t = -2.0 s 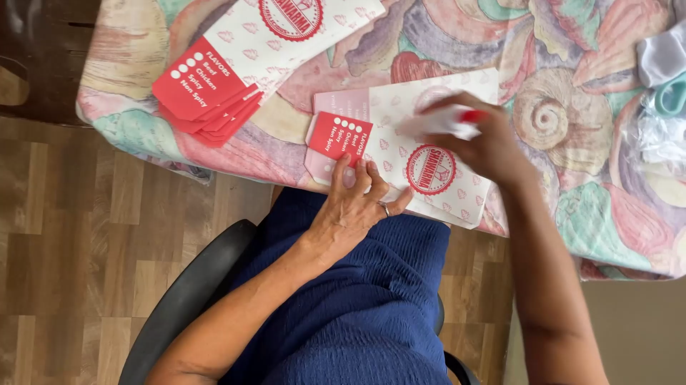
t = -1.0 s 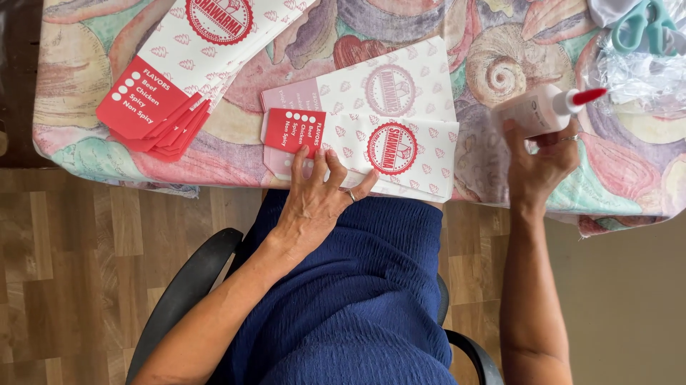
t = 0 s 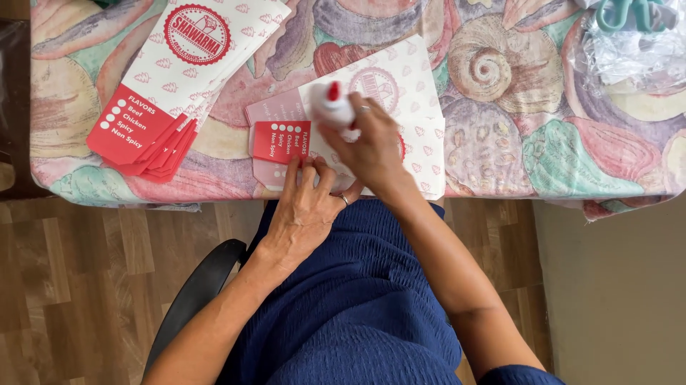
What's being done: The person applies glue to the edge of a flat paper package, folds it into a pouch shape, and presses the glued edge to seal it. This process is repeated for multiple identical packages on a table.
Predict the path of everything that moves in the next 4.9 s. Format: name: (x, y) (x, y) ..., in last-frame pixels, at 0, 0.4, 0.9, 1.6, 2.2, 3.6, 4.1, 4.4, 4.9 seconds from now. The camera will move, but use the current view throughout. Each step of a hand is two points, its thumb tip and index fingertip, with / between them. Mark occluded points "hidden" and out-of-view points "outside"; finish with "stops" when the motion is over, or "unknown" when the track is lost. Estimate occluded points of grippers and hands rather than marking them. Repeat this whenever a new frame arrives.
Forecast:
white glue bottle with red cap: (333, 108) (484, 101) (568, 114) (563, 118) stops
red and white shawarma paper pouch: (348, 153) (349, 151) (303, 90) (194, 67) (183, 74) stops
red and white shawarma paper wrapper: (362, 90) (362, 90) (362, 90) (362, 90) (357, 129) stops
left hand: (346, 194)/(366, 174) (344, 181)/(368, 173) (253, 89)/(251, 61) (209, 126)/(165, 72) (324, 193)/(317, 175) (339, 191)/(331, 180) (340, 195)/(329, 184) (337, 191)/(328, 179) (332, 182)/(326, 183)
right hand: (323, 122)/(344, 102) (462, 118)/(482, 120) (534, 123)/(582, 107) (532, 130)/(605, 139) (405, 196)/(404, 189) (407, 192)/(410, 187) (390, 182)/(391, 182) (388, 189)/(391, 184) (393, 178)/(393, 177)

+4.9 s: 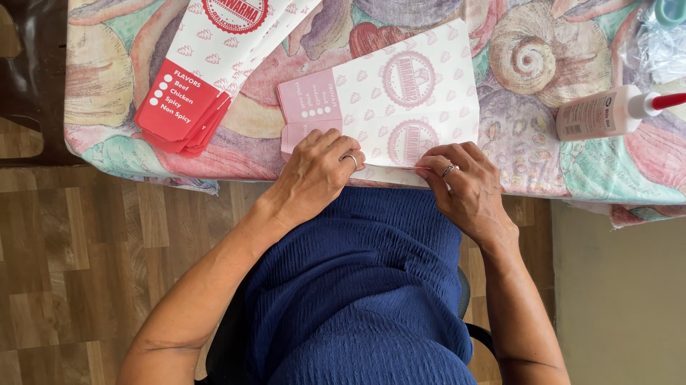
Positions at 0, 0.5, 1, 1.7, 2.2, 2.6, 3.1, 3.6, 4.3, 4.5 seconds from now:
left hand: (355, 166)/(350, 166) (358, 162)/(354, 163) (358, 177)/(353, 164) (323, 163)/(320, 162) (320, 158)/(316, 163) (320, 168)/(317, 162) (319, 170)/(313, 166) (315, 167)/(312, 161) (300, 168)/(301, 152) (291, 162)/(292, 149)
right hand: (420, 165)/(420, 164) (368, 175)/(370, 168) (378, 170)/(377, 168) (369, 169)/(369, 169) (352, 169)/(352, 169) (355, 171)/(359, 165) (357, 163)/(358, 163) (349, 166)/(349, 168) stops

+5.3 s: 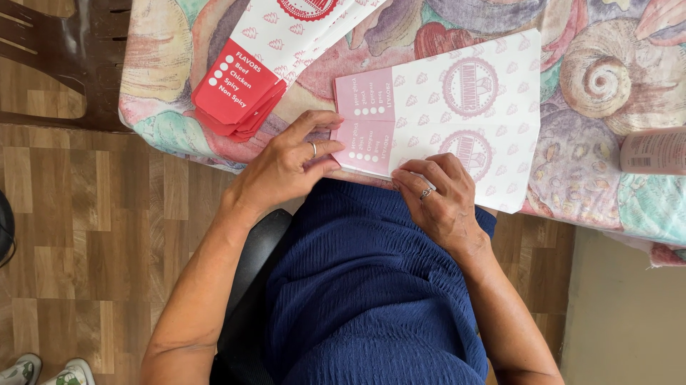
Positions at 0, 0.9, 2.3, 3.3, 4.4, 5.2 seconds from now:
left hand: (341, 166)/(342, 152) (349, 168)/(343, 161) (353, 153)/(369, 167) (386, 208)/(406, 168) (381, 184)/(450, 177) (383, 185)/(453, 178)
right hand: (399, 174)/(397, 177) (398, 172)/(398, 174) (401, 168)/(404, 164) (440, 172)/(445, 173) (473, 184)/(479, 184) (483, 188)/(486, 191)

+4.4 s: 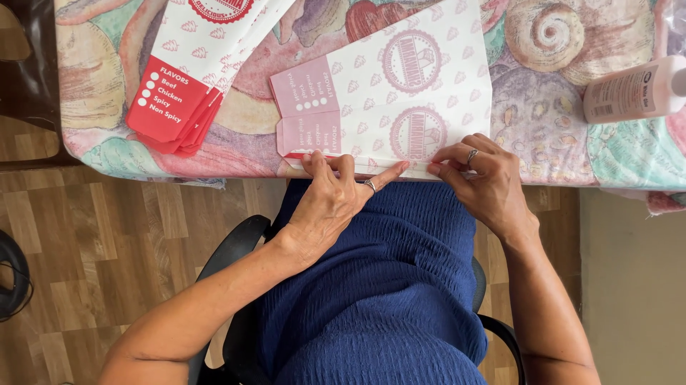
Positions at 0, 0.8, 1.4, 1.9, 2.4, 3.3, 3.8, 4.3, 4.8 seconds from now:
left hand: (339, 178)/(405, 161) (341, 179)/(407, 162) (343, 186)/(405, 159) (350, 186)/(407, 157) (348, 188)/(407, 158) (329, 163)/(322, 158) (308, 151)/(285, 157) (333, 168)/(340, 160) (366, 207)/(374, 164)
right hand: (429, 165)/(434, 164) (438, 167)/(442, 170) (436, 166)/(440, 162) (456, 166)/(463, 169) (463, 168)/(474, 159) (409, 189)/(402, 170) (408, 187)/(399, 169) (420, 183)/(402, 169) (438, 187)/(414, 169)

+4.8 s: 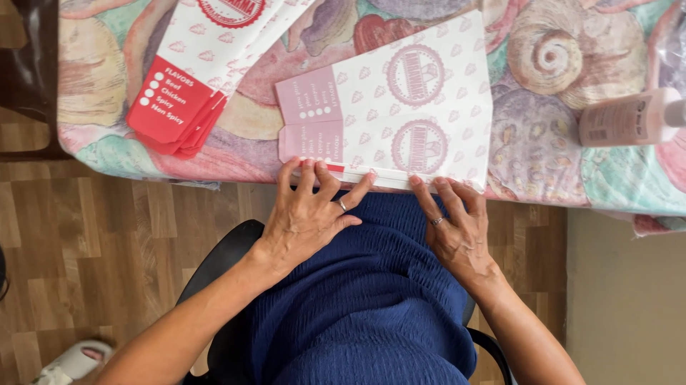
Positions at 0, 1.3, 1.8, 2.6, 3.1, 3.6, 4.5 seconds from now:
white glue bottle with red cap: (632, 118) (628, 120) (488, 189) (470, 187) (408, 191) (361, 173) (367, 182)
red and white shawarma paper wrapper: (390, 114) (387, 114) (384, 115) (383, 116) (383, 117) (372, 120) (382, 114)
left hand: (362, 218)/(373, 176) (351, 211)/(368, 170) (351, 204)/(368, 172) (350, 200)/(369, 173) (349, 207)/(362, 169) (361, 203)/(324, 151) (362, 172)/(350, 154)
right hand: (434, 201)/(412, 183) (595, 125)/(658, 107) (461, 196)/(493, 198) (444, 194)/(471, 194) (379, 190)/(402, 184) (340, 177)/(355, 165) (374, 193)/(378, 188)

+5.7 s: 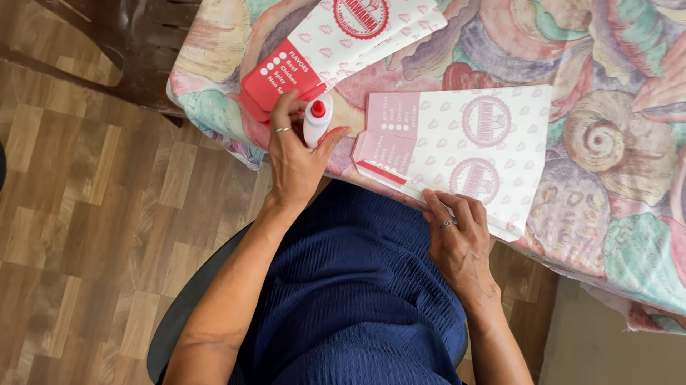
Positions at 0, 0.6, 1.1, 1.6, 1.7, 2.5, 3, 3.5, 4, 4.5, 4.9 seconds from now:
red and white shawarma paper wrapper: (453, 147) (456, 146) (459, 138) (458, 141) (456, 143) (453, 148) (449, 156) (452, 159) stops
left hand: (346, 126)/(294, 92) (408, 203)/(414, 192) (411, 203)/(413, 189) (423, 201)/(420, 166) (423, 203)/(419, 167) (424, 199)/(418, 165) (424, 201)/(417, 170) (400, 159)/(396, 156) (401, 156)/(392, 162) (406, 154)/(405, 157) (403, 156)/(406, 154)
right hand: (428, 209)/(428, 192) (444, 198)/(434, 202) (436, 183)/(434, 191) (475, 103)/(473, 104) (483, 82)/(480, 81) (482, 130)/(474, 130) (435, 180)/(439, 182) (435, 180)/(438, 181) (492, 216)/(493, 217) stops

